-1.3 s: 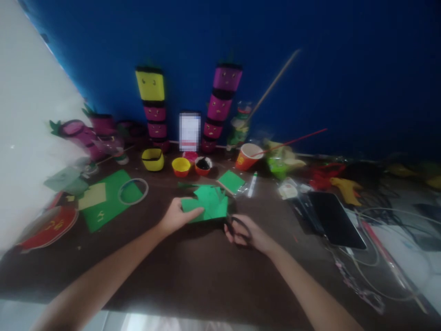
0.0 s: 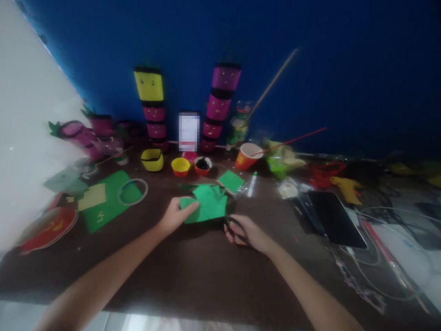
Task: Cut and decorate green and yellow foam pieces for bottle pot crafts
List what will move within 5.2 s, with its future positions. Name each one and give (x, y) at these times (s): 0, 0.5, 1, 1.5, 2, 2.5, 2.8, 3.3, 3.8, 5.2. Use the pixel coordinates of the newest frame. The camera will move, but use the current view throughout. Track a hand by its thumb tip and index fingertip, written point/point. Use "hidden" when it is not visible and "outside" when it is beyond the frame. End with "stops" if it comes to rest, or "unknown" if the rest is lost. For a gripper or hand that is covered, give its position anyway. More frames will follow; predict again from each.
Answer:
right hand: (228, 219)/(228, 230) (226, 220)/(230, 231) (226, 222)/(233, 232) (226, 221)/(234, 231) (228, 223)/(236, 232) (230, 224)/(237, 232) (229, 223)/(236, 233) (229, 224)/(235, 233) (228, 223)/(235, 233) (229, 227)/(240, 234)

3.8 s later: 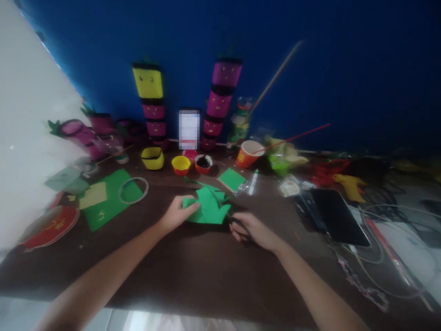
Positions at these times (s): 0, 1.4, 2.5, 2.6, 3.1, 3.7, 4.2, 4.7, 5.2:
green foam piece with leaf-shaped cuts: (207, 206) (206, 207) (203, 198) (203, 197) (204, 203) (206, 206) stops
black-handled scissors: (233, 220) (233, 221) (232, 219) (232, 220) (232, 223) (233, 227) stops
left hand: (201, 203)/(189, 211) (198, 201)/(191, 208) (199, 203)/(196, 190) (198, 201)/(195, 189) (202, 208)/(200, 193) (203, 214)/(203, 198) (204, 217)/(205, 200) stops
right hand: (229, 222)/(236, 231) (230, 225)/(241, 232) (230, 223)/(240, 232) (229, 225)/(240, 233) (230, 229)/(241, 236) (232, 231)/(242, 237) stops

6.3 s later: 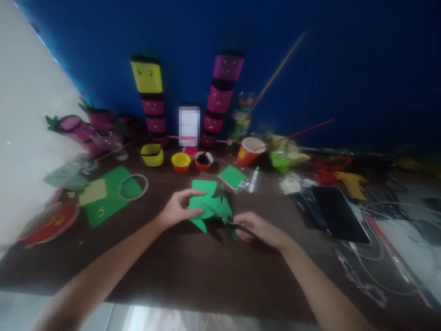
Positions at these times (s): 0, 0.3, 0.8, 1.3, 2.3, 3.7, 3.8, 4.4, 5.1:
green foam piece with leaf-shaped cuts: (208, 205) (208, 205) (208, 206) (209, 206) (209, 208) (210, 208) (210, 208) (211, 200) (204, 190)
black-handled scissors: (233, 224) (233, 225) (233, 226) (234, 227) (233, 229) (234, 230) (234, 230) (234, 222) (235, 215)
left hand: (202, 211)/(203, 194) (202, 213)/(204, 195) (201, 213)/(203, 196) (200, 215)/(204, 195) (199, 215)/(205, 197) (199, 216)/(205, 198) (199, 216)/(205, 198) (200, 204)/(202, 189) (197, 199)/(196, 183)

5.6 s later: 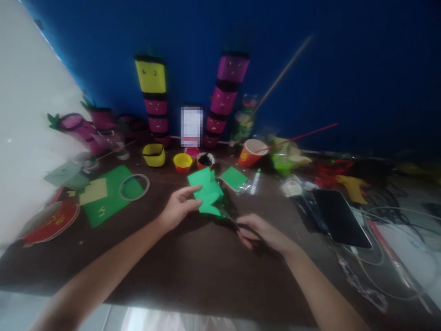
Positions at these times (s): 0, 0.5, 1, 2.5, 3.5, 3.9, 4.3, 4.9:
green foam piece with leaf-shaped cuts: (207, 192) (215, 198) stops
left hand: (201, 201)/(200, 186) (209, 211)/(207, 190) (207, 204)/(201, 193) (209, 206)/(210, 210) stops
right hand: (235, 228)/(242, 238) (230, 223)/(231, 234) (225, 225)/(228, 236) (227, 226)/(227, 237) (225, 228)/(230, 238) stops

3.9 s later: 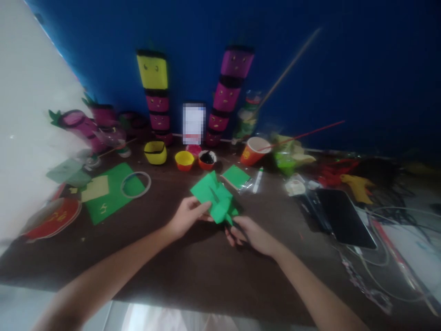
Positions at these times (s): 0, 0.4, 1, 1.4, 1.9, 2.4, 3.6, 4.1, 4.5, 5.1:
left hand: (210, 203)/(212, 206) (210, 202)/(212, 205) (210, 202)/(212, 205) (210, 203)/(212, 205) (212, 206)/(214, 208) (212, 205)/(214, 207) (210, 205)/(207, 196) (211, 208)/(207, 191) (211, 208)/(206, 188) (210, 208)/(204, 184)

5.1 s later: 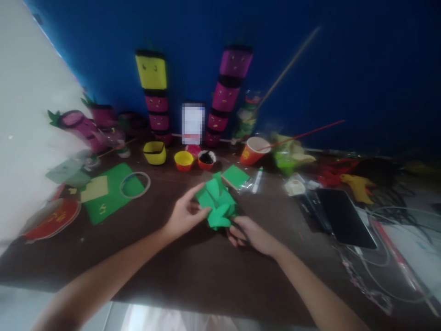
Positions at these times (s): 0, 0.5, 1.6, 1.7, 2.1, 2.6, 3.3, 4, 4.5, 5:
green foam piece with leaf-shaped cuts: (217, 201) (216, 204) (215, 210) (215, 210) (214, 211) (212, 212) (211, 192) (210, 192) (211, 191) (207, 199)
black-handled scissors: (234, 227) (233, 227) (231, 227) (231, 227) (231, 229) (228, 228) (226, 215) (223, 203) (225, 203) (225, 208)
left hand: (210, 208)/(203, 184) (213, 212)/(206, 183) (210, 216)/(209, 185) (210, 216)/(209, 185) (208, 218)/(210, 187) (207, 223)/(214, 190) (206, 196)/(213, 170) (208, 200)/(215, 171) (208, 194)/(214, 171) (203, 206)/(218, 181)
right hand: (226, 224)/(233, 239) (224, 225)/(234, 237) (225, 227)/(231, 239) (225, 226)/(231, 238) (225, 230)/(234, 240) (225, 235)/(234, 241) unknown

